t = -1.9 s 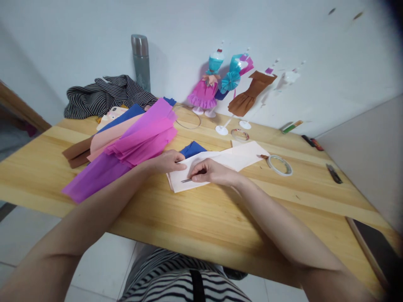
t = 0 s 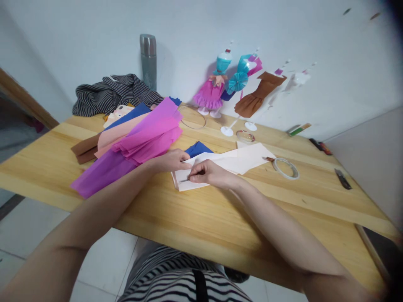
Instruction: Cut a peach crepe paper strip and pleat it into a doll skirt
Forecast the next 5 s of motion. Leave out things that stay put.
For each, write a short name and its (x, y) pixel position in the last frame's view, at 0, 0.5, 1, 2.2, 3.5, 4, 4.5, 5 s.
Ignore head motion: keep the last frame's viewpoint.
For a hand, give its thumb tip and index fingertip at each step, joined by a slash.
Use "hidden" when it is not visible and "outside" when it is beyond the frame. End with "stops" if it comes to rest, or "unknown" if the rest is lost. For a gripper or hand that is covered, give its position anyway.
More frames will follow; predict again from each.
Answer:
right hand: (188, 181)/(191, 183) (189, 181)/(193, 184) (190, 181)/(192, 183) (192, 180)/(193, 182) (190, 178)/(194, 182) (197, 180)/(192, 180) (191, 179)/(196, 185) (192, 180)/(195, 183)

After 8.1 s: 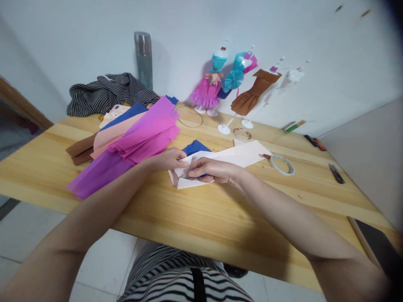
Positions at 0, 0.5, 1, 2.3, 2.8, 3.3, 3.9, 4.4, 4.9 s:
short peach crepe paper strip: hidden hidden (244, 150) (315, 133) (283, 143) (221, 191) (203, 174) (224, 171) (232, 170)
long folded peach crepe paper sheet: (217, 156) (218, 157) (217, 171) (332, 175) (243, 168) (151, 162) (151, 156) (132, 152) (168, 169)
blue thread snips: (196, 176) (193, 178) (207, 166) (367, 129) (339, 129) (231, 164) (218, 166) (239, 163) (243, 160)
dark blue pleated crepe paper piece: (196, 148) (196, 148) (196, 148) (196, 148) (196, 148) (196, 148) (196, 148) (196, 148) (181, 146)
white tape roll: (282, 164) (282, 164) (282, 164) (282, 164) (282, 164) (282, 164) (207, 156) (232, 157) (252, 161)
left hand: (188, 166)/(178, 165) (187, 165)/(178, 164) (189, 170)/(181, 170) (206, 164)/(203, 167) unknown
right hand: (187, 177)/(196, 179) (187, 179)/(194, 181) (209, 168)/(207, 167) (343, 129)/(342, 134) (320, 132)/(321, 136) (235, 171)/(235, 172) (226, 169)/(224, 171) (249, 168)/(243, 169) unknown

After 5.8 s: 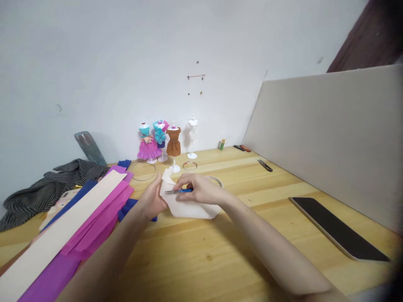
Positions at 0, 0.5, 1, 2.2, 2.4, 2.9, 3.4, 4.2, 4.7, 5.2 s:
short peach crepe paper strip: (188, 206) (137, 184) (121, 210) (169, 198) (167, 202) (169, 215) (168, 215) (167, 209) (166, 205) (162, 215)
blue thread snips: (180, 191) (187, 184) (202, 179) (195, 216) stops
left hand: (165, 171)/(177, 175) (103, 159)/(103, 156) (101, 168)/(99, 170) (168, 187)/(166, 188) (169, 188)/(168, 183) (179, 197)/(170, 191) (169, 184)/(158, 185) (169, 182)/(167, 186) (170, 183)/(173, 178) (166, 179)/(167, 188)
right hand: (178, 199)/(175, 195) (186, 190)/(186, 192) (203, 183)/(205, 184) (176, 189)/(180, 187) (172, 198)/(178, 196) (176, 186)/(178, 183) (175, 185)/(177, 188) (174, 188)/(175, 185) (178, 182)/(175, 178) (181, 189)/(176, 189)

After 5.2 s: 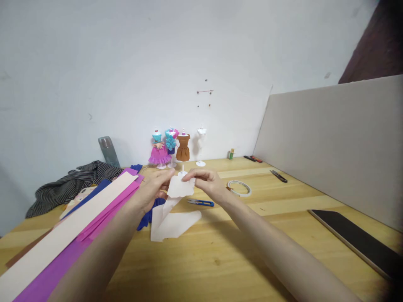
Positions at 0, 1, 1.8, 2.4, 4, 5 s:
short peach crepe paper strip: (171, 204) (188, 176) (181, 201) (167, 197) (157, 176) (144, 200)
left hand: (176, 170)/(177, 182) (178, 190)/(177, 193) (146, 163)/(144, 160) (147, 160)/(152, 164) unknown
right hand: (190, 182)/(186, 182) (214, 151)/(214, 155) (223, 208)/(209, 208) (201, 193)/(208, 196) (200, 177)/(200, 171) (199, 193)/(199, 191)

